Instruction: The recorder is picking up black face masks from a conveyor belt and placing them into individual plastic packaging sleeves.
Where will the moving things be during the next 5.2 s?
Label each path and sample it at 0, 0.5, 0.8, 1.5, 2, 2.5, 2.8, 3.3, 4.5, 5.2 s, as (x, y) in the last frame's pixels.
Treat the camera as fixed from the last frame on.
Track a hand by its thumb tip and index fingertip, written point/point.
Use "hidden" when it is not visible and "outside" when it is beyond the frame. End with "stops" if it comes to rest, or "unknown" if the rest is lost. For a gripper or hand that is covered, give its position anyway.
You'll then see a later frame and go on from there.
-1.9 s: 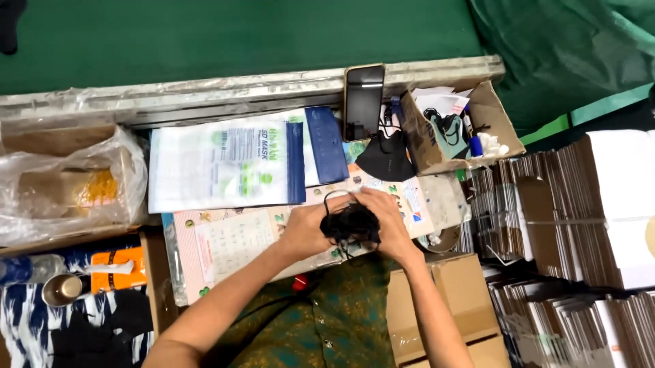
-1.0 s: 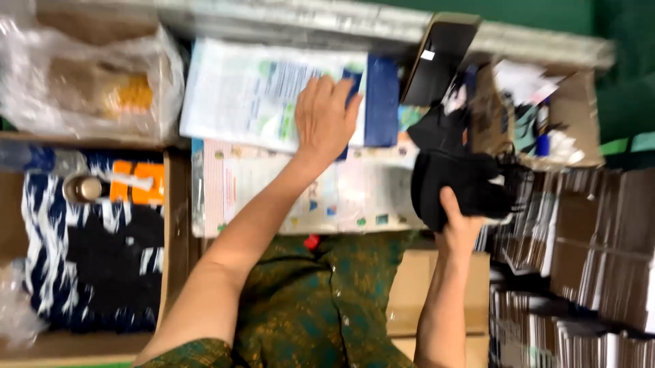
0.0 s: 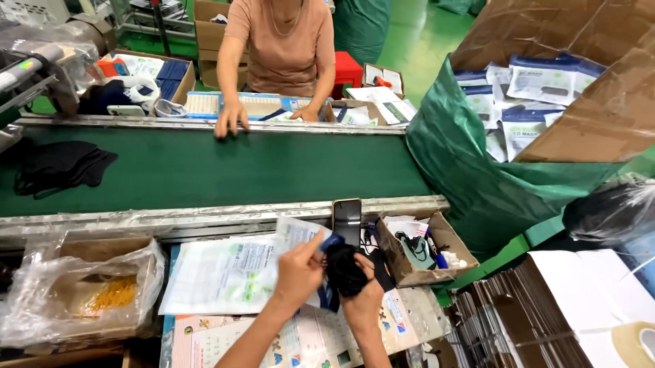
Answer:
stack of black face masks: (346, 269) (379, 276) (371, 263) hidden hidden hidden hidden hidden hidden hidden
white plastic mask sleeve with blue top: (305, 258) (345, 292) (325, 286) (349, 303) (360, 307) (353, 303) (346, 293) (331, 292) hidden hidden
left hand: (324, 257)/(323, 237) (345, 269)/(344, 235) (352, 294)/(358, 261) (375, 295)/(374, 274) (395, 297)/(390, 291) (381, 304)/(379, 292) (364, 274)/(360, 267) (324, 269)/(336, 265) (294, 214)/(291, 193) (235, 184)/(233, 176)
right hand: (341, 279)/(354, 263) (385, 293)/(382, 281) (371, 292)/(371, 283) (393, 300)/(388, 292) (421, 292)/(417, 289) (409, 292)/(408, 284) (407, 282)/(406, 273) (362, 289)/(369, 284) (369, 265)/(363, 266) (375, 277)/(378, 269)

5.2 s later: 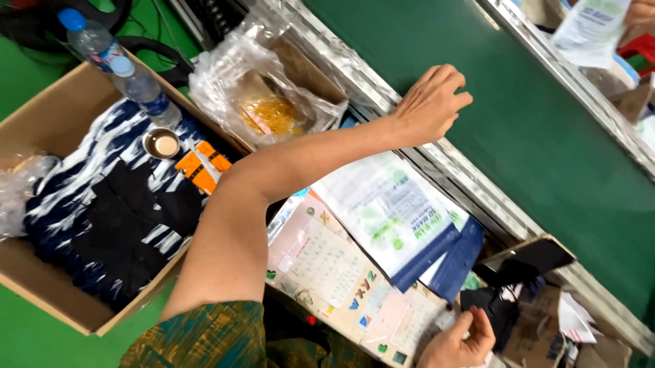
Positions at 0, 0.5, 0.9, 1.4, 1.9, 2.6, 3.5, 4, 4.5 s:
stack of black face masks: outside outside (392, 56) (537, 311) outside (436, 351) (488, 356) (464, 316) outside
white plastic mask sleeve with blue top: (387, 217) (387, 217) (387, 217) (387, 217) (387, 217) (387, 217) (389, 210) (410, 226) (467, 304)
left hand: (452, 113)/(461, 105) (427, 53)/(452, 6) unknown
right hand: (469, 315)/(479, 313) (471, 306)/(483, 309) (474, 308)/(483, 306) (524, 305)/(544, 276) outside (414, 341)/(443, 320) (447, 342)/(475, 344) (435, 302)/(451, 291) (477, 349)/(497, 335)

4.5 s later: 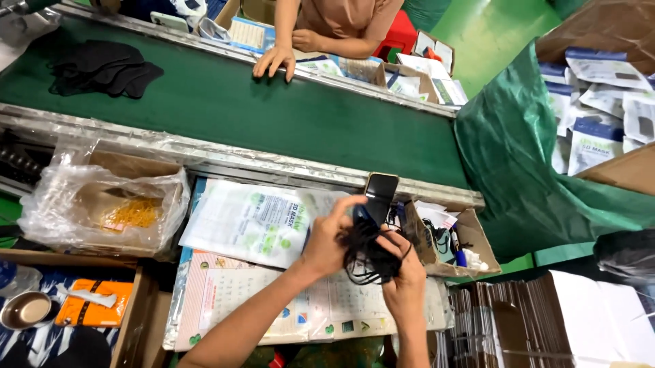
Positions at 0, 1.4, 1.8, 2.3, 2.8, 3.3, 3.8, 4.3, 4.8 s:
white plastic mask sleeve with blue top: (333, 227) (388, 273) (399, 274) (486, 153) outside stops
left hand: (364, 233)/(364, 197) (403, 280)/(405, 269) (413, 265)/(416, 257) (355, 185)/(349, 125) (334, 144)/(328, 112) (318, 129)/(304, 102) (316, 130)/(299, 102) (314, 130)/(297, 105) (311, 131)/(294, 107)
right hand: (378, 258)/(379, 238) (420, 285)/(423, 272) (436, 276)/(440, 266) (539, 191)/(521, 192) (394, 258)/(389, 258) (374, 265)/(369, 273) (371, 264)/(367, 271) (375, 262)/(373, 271) (374, 277)/(368, 284)

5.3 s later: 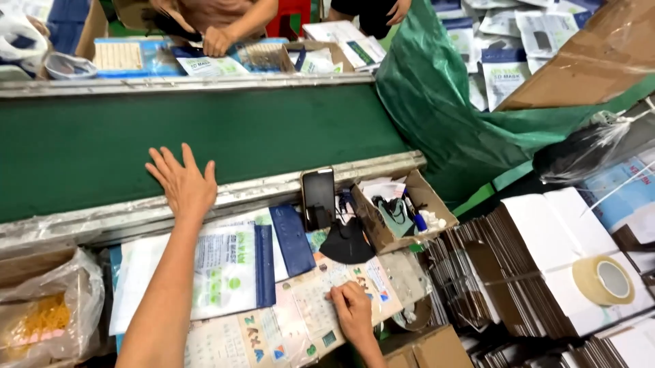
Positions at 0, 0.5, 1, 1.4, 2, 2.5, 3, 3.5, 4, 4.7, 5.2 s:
stack of black face masks: outside outside outside outside (123, 196) (314, 299) (391, 255) (343, 283) (343, 309) (344, 307) (336, 308)
left hand: (213, 164)/(184, 145) (210, 165)/(179, 146) (209, 167)/(198, 144) (142, 165)/(80, 124) (161, 190)/(159, 186) (300, 256)/(293, 231) (332, 289)/(318, 249) (327, 291)/(324, 273) (339, 319)/(319, 256) (335, 306)/(330, 250) (328, 305)/(323, 252)
right hand: (334, 289)/(332, 298) (331, 291)/(330, 299) (334, 290)/(332, 295) (340, 294)/(338, 301) (361, 277)/(353, 265) (332, 259)/(332, 229) (399, 238)/(410, 225) (364, 288)/(406, 237) (343, 304)/(353, 272) (335, 299)/(337, 263) (335, 309)/(333, 271)

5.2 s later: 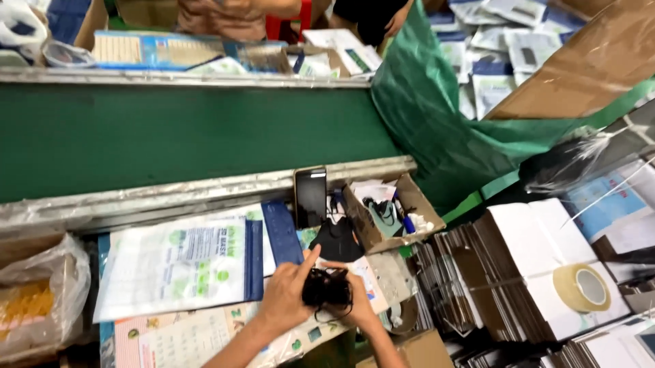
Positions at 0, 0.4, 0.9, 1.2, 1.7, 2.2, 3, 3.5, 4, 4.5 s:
stack of black face masks: (326, 289) (325, 303) (353, 270) (342, 267) (353, 276) (347, 269) (311, 252) (306, 245) (333, 259) hidden
white plastic mask sleeve with blue top: (180, 268) (180, 268) (180, 268) (169, 289) (188, 305) (177, 282) (190, 268) (286, 279) (313, 276) (334, 281)
left hand: (318, 301)/(315, 248) (322, 320)/(336, 267) (258, 240)/(245, 229) (257, 254)/(243, 242) (248, 262)/(243, 258) (249, 268)/(243, 265) (267, 258)/(270, 254) (296, 246)/(292, 209) (327, 293)/(328, 246) (343, 280)/(345, 265)
right hand: (325, 306)/(324, 269) (312, 314)/(318, 262) (339, 279)/(348, 265) (332, 277)/(345, 259) (346, 283)/(365, 260) (340, 281)/(361, 261) (299, 269)/(307, 252) (312, 255)/(318, 235) (336, 284)/(338, 273) (361, 284)/(360, 267)

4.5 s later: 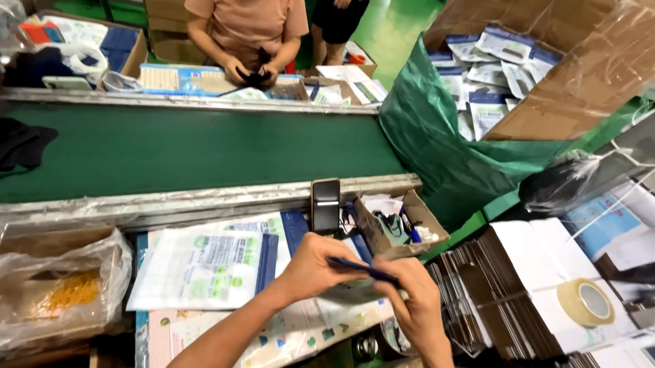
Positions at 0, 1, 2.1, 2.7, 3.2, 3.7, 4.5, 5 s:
white plastic mask sleeve with blue top: (354, 280) (277, 271) (332, 290) stops
stack of black face masks: (23, 145) (23, 145) (23, 145) (23, 145) (92, 144) (252, 218) (311, 241) (325, 277)
left hand: (364, 277)/(365, 263) (250, 253)/(254, 240) (184, 233)/(183, 205) (215, 209)/(205, 179) (96, 157)/(95, 150) (264, 242)/(263, 219) (310, 279)/(300, 262) (326, 308)/(312, 256)
right hand: (380, 281)/(379, 265) (295, 258)/(294, 246) (274, 221)/(271, 217) (292, 254)/(288, 247) (302, 258)/(299, 250) (287, 214)/(277, 198) (323, 274)/(364, 236) (320, 317)/(327, 268)

